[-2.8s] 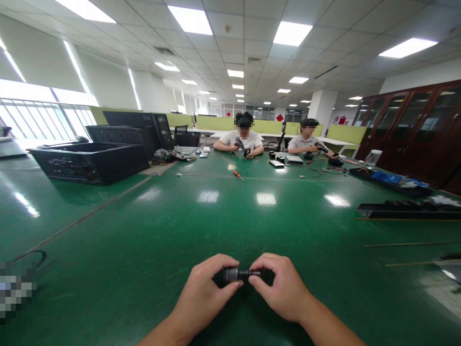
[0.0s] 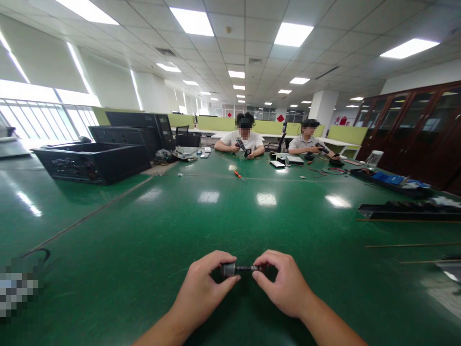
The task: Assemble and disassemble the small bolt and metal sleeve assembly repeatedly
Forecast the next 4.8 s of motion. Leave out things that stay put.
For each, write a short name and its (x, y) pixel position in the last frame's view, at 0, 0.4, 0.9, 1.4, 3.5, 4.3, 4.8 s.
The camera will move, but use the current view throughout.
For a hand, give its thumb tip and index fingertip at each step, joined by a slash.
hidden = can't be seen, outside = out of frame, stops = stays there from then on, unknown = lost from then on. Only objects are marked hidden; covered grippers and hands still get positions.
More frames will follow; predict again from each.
left hand: (234, 276)/(236, 264) (234, 276)/(235, 263) (235, 276)/(236, 264) (235, 275)/(236, 262) (217, 264)/(219, 258) unknown
right hand: (257, 274)/(254, 273) (258, 273)/(255, 273) (258, 274)/(256, 273) (260, 273)/(258, 272) (248, 273)/(236, 286) (241, 298)/(235, 291) (240, 303)/(234, 292)

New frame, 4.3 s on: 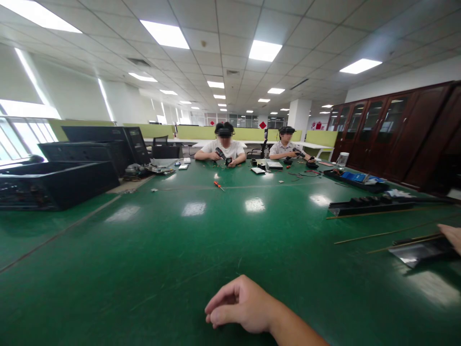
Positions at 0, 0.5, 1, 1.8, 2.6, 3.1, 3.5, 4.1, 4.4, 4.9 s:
silver and black metal sleeve: hidden hidden (171, 277) (199, 296) (205, 305) (204, 304) stops
small dark metal bolt: hidden hidden hidden (222, 290) (226, 300) (225, 300) stops
right hand: (208, 324)/(205, 317) (207, 330)/(204, 318) (219, 296)/(219, 285) (220, 309)/(214, 288) (218, 309)/(216, 307) (219, 308)/(216, 308) (219, 308)/(217, 307) (220, 307)/(218, 305) (218, 309)/(219, 306) (221, 306)/(221, 305)

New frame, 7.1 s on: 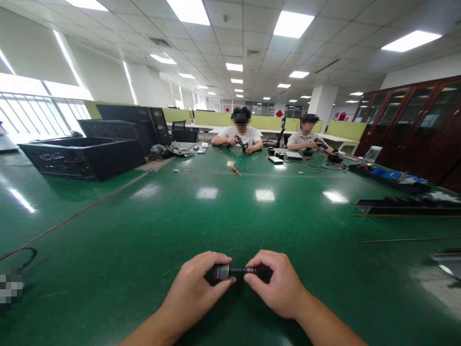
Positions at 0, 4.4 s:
silver and black metal sleeve: (223, 272) (137, 252)
left hand: (229, 278)/(231, 265) (166, 255)/(165, 236)
right hand: (248, 278)/(248, 276) (245, 266)/(242, 243)

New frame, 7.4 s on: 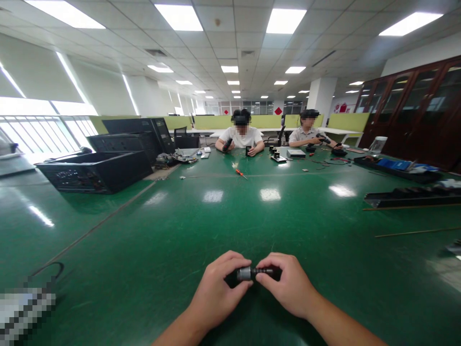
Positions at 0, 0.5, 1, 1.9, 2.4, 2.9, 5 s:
silver and black metal sleeve: (244, 274) (244, 273) (244, 273) (241, 269) (239, 269) (238, 265) hidden
small dark metal bolt: (264, 271) (264, 270) (263, 269) (262, 265) (262, 265) (262, 263) (255, 289)
left hand: (248, 280)/(253, 268) (247, 279)/(253, 267) (247, 279)/(253, 266) (244, 276)/(249, 263) (243, 274)/(248, 261) (240, 272)/(246, 260) (200, 320)/(200, 284)
right hand: (259, 277)/(256, 275) (261, 276)/(257, 275) (261, 275)/(257, 273) (263, 271)/(259, 270) (263, 270)/(259, 268) (263, 267)/(260, 265) (258, 287)/(247, 286)

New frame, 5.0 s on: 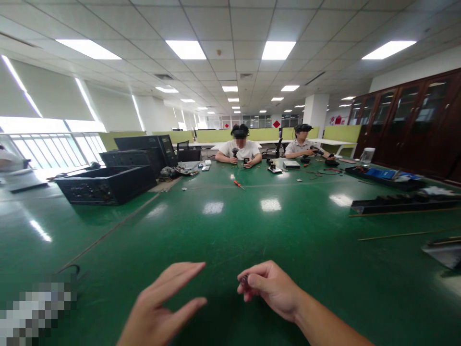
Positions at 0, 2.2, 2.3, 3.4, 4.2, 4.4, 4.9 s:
silver and black metal sleeve: hidden (184, 271) (208, 262) (246, 272) stops
small dark metal bolt: (244, 281) hidden hidden (263, 271) stops
left hand: (198, 304)/(199, 275) (205, 272)/(199, 248) (215, 270)/(210, 249) (248, 279)/(251, 269) stops
right hand: (246, 278)/(238, 280) (249, 278)/(246, 250) (254, 270)/(252, 242) (255, 279)/(252, 274) stops

